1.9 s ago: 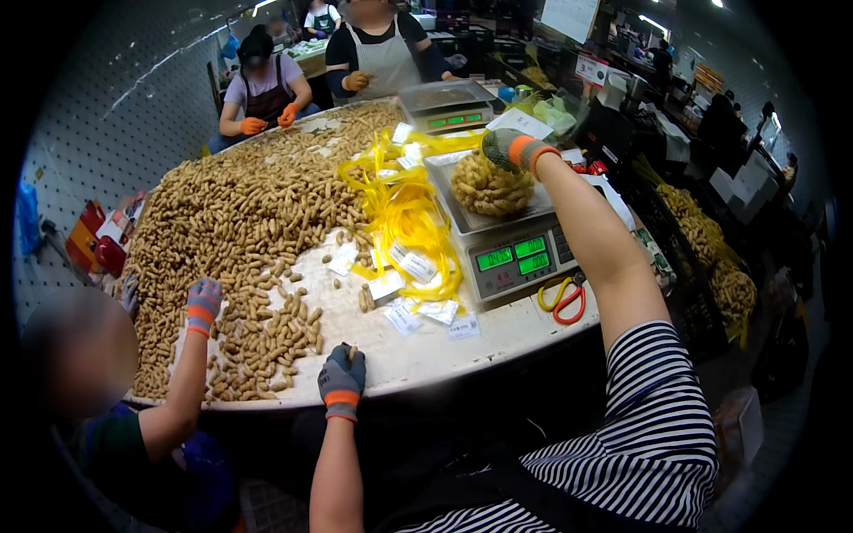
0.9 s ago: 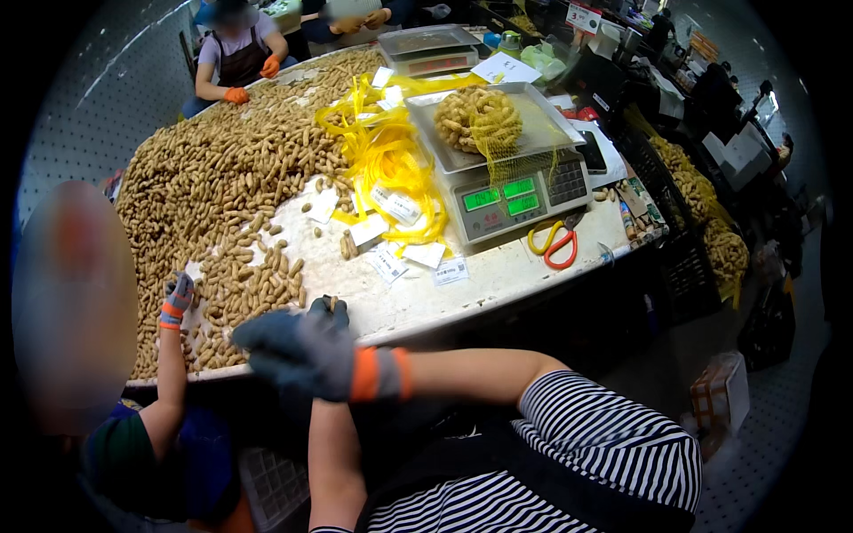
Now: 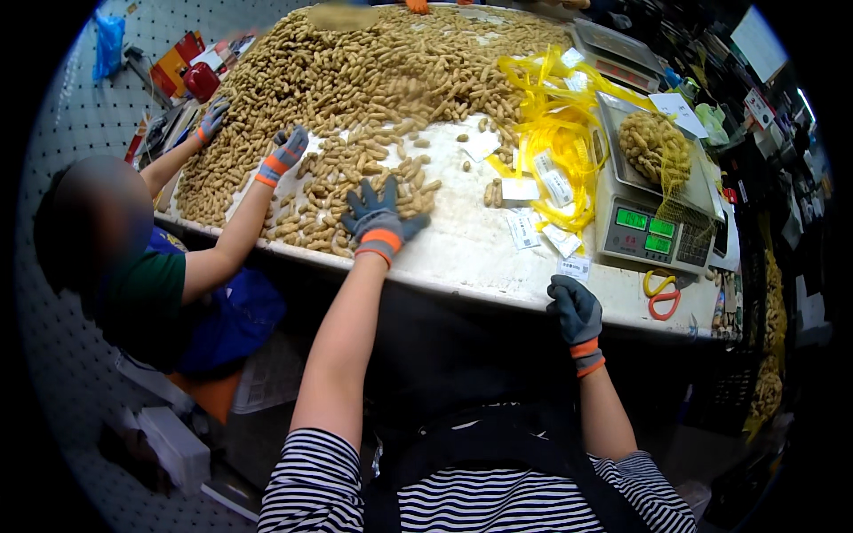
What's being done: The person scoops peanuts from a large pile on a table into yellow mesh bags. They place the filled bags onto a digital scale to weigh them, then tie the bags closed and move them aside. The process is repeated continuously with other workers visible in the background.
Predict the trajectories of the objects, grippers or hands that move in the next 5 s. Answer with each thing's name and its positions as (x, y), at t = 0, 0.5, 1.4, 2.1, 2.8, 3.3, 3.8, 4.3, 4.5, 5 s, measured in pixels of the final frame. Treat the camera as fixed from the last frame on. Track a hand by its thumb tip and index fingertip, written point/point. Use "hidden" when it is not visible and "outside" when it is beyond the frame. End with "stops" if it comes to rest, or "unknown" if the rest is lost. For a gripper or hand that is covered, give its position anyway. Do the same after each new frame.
yellow mesh bag of peanuts: (654, 147) (654, 147) (654, 147) (666, 162) (627, 152) (641, 145) (643, 145) (648, 149) stops
handful of peanuts: hidden (378, 185) (346, 173) (713, 160) hidden hidden hidden hidden hidden hidden
left hand: (424, 220)/(391, 179) (403, 190)/(381, 171) (368, 165)/(347, 153) (730, 140)/(725, 146) (637, 135)/(648, 136) (678, 115)/(661, 95) (694, 68)/(676, 40) (711, 28)/(713, 12) (616, 55)/(613, 35) (498, 255)/(497, 238)
right hand: (556, 291)/(553, 283) (547, 291)/(547, 281) (659, 229)/(686, 223) (711, 158)/(699, 154) (714, 149)/(696, 142) (746, 145)/(741, 144) (767, 137)/(759, 125) (643, 255)/(632, 253) (618, 268)/(607, 266) (656, 212)/(678, 199)

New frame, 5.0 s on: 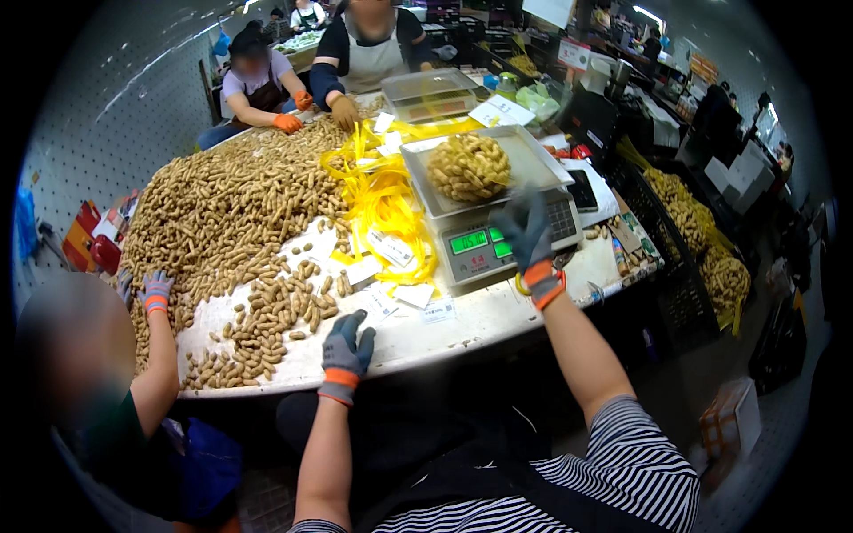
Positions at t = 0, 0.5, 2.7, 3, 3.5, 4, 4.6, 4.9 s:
yellow mesh bag of peanuts: (469, 168) (423, 138) (384, 353) (399, 329) (405, 311) (353, 309) (358, 314) (359, 316)
left hand: (370, 330)/(365, 317) (373, 339)/(374, 330) (347, 300)/(349, 301) (350, 343)/(352, 334) (375, 353)/(370, 341) (391, 346)/(384, 350) (400, 352)/(392, 350) (404, 364)/(407, 355)
right hand: (489, 222)/(511, 195) (386, 53)/(388, 45) (382, 292)/(370, 291) (369, 360)/(356, 345) (369, 364)/(355, 344) (390, 339)/(387, 332) (394, 348)/(397, 322) (395, 346)/(398, 326)

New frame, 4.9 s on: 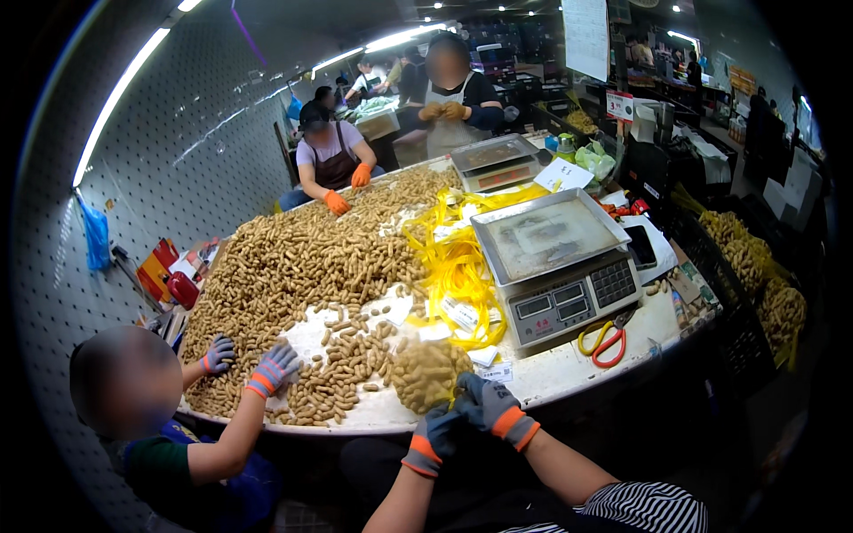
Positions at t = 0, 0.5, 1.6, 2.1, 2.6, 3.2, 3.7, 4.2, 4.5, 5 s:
yellow mesh bag of peanuts: (429, 374) (435, 373) (437, 369) (445, 372) (563, 350) (755, 267) hidden hidden hidden hidden
yellow mesh bag with white tag: hidden hidden hidden hidden hidden hidden hidden hidden (424, 321) (416, 397)
left hand: (466, 418)/(470, 410) (450, 398)/(461, 393) (447, 389)/(440, 383) (420, 375)/(409, 367) (460, 331)/(417, 281) (442, 379)/(433, 353) (465, 404)/(466, 390) (427, 400)/(424, 388) (401, 390)/(399, 381) (407, 383)/(441, 381)
right hand: (460, 402)/(464, 384) (461, 396)/(460, 375) (425, 410)/(433, 419) (396, 410)/(414, 423) (608, 184)/(573, 190) (776, 188)/(770, 200) (753, 198)/(747, 202) (508, 351)/(506, 339) (439, 341)/(436, 313) (445, 444)/(429, 435)

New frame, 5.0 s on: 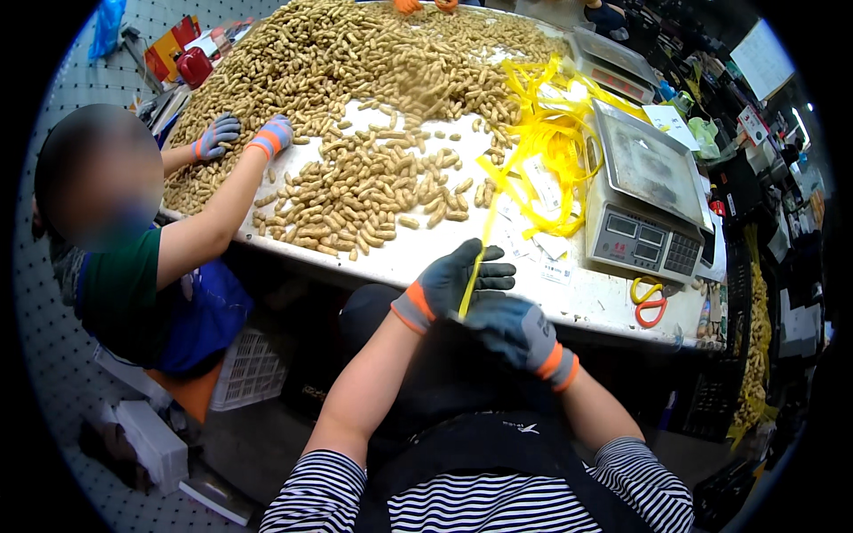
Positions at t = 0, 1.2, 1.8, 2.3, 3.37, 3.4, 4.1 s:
yellow mesh bag with white tag: (477, 264) (516, 254) (444, 213) (402, 288) (431, 215) (439, 215) (462, 241)
small heap of loose peanuts: (357, 193) (357, 193) (407, 175) (406, 146) stops
left hand: (470, 241)/(503, 253) (319, 223)/(282, 217) (375, 143)/(355, 138) (348, 229)/(322, 214) (362, 212)/(348, 191) (373, 218)/(362, 197) (475, 255)/(477, 244)
right hand: (487, 334)/(476, 317) (524, 221)/(514, 213) (443, 176)/(437, 167) (418, 286)/(396, 271) (427, 211)/(422, 203) (445, 217)/(440, 208) (476, 268)/(465, 274)

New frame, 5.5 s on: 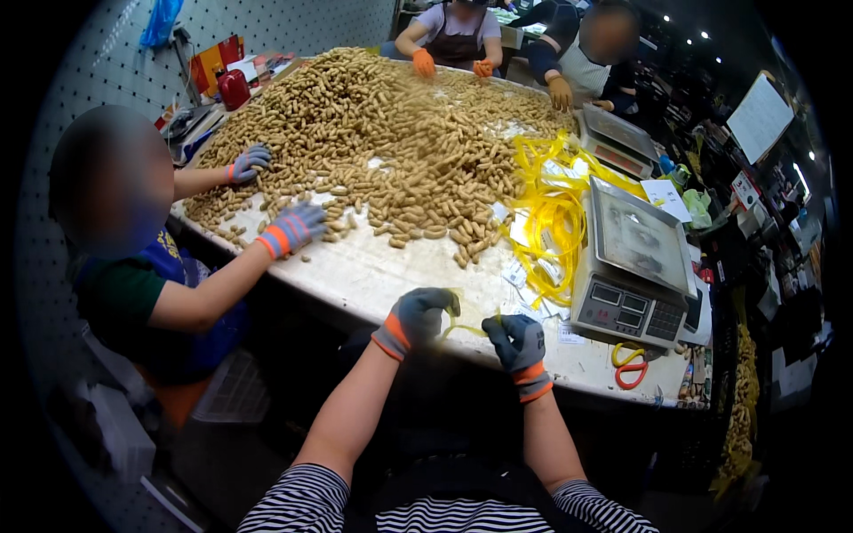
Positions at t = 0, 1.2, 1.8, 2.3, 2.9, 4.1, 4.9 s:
yellow mesh bag with white tag: (461, 326) (460, 330) (456, 337) (457, 339) (475, 327) (477, 353) (482, 355)
left hand: (440, 306)/(452, 308) (453, 301)/(467, 310) (449, 304)/(459, 314) (449, 306)/(460, 312) (465, 323)/(468, 324) (353, 244)/(348, 239) (490, 350)/(487, 337)
right hand: (489, 323)/(495, 332) (472, 341)/(463, 339) (469, 331)/(466, 330) (464, 337)/(462, 337) (514, 314)/(504, 303) (500, 328)/(489, 328) (521, 308)/(505, 313)

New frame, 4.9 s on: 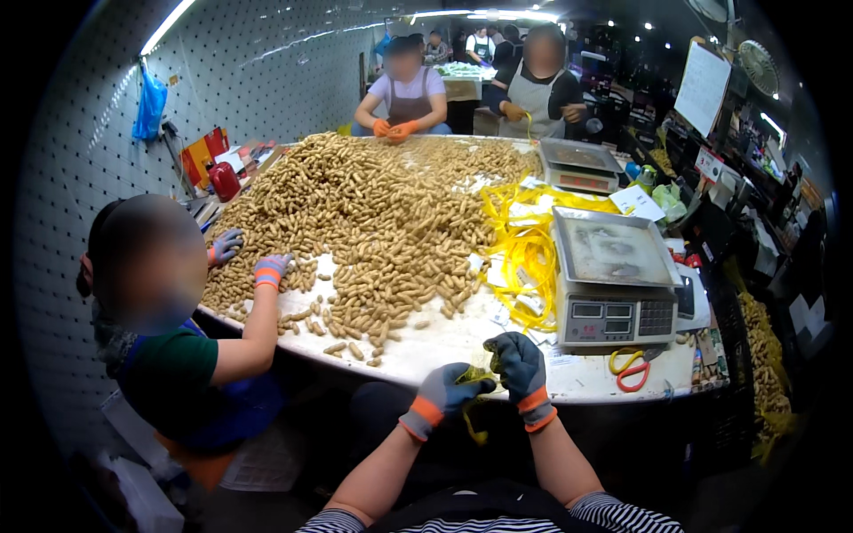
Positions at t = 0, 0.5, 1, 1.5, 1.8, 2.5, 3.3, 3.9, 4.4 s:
yellow mesh bag with white tag: (476, 389) (471, 379) (473, 386) (475, 387) (488, 391) (479, 390) (410, 287) (424, 258) (430, 262)
left hand: (483, 384)/(480, 374) (442, 370)/(447, 374) (442, 366)/(439, 354) (426, 367)/(440, 368) (434, 381)/(427, 385) (399, 363)/(429, 362) (339, 255)/(345, 274) (407, 203)/(390, 219) (426, 211)/(430, 223)
right hand: (501, 341)/(488, 348) (493, 363)/(498, 357) (516, 380)/(505, 371) (544, 347)/(542, 338) (551, 352)/(544, 340) (588, 337)/(536, 338) (477, 238)/(463, 244) (440, 221)/(447, 220) (434, 220)/(429, 223)

